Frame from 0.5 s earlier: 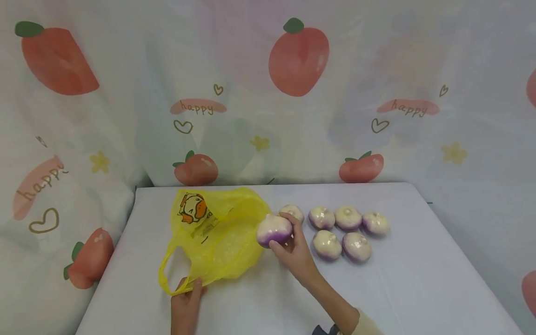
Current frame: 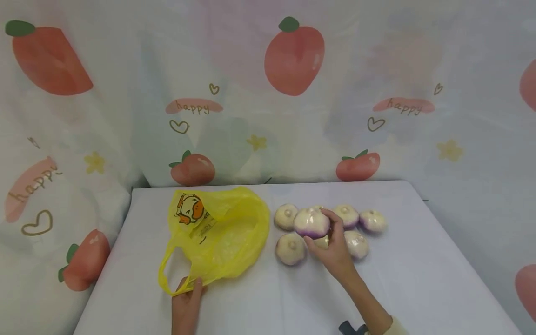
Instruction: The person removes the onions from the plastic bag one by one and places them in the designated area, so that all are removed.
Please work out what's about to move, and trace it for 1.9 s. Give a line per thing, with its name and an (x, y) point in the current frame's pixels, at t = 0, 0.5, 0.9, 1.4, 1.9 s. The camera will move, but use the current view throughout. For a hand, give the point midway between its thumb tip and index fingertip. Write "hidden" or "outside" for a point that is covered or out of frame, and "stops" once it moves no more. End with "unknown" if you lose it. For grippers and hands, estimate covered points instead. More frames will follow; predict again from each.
purple and white onion: (312, 223) (363, 225) (388, 237) (386, 247) (384, 248)
right hand: (323, 223) (373, 225) (400, 237) (398, 248) (397, 249)

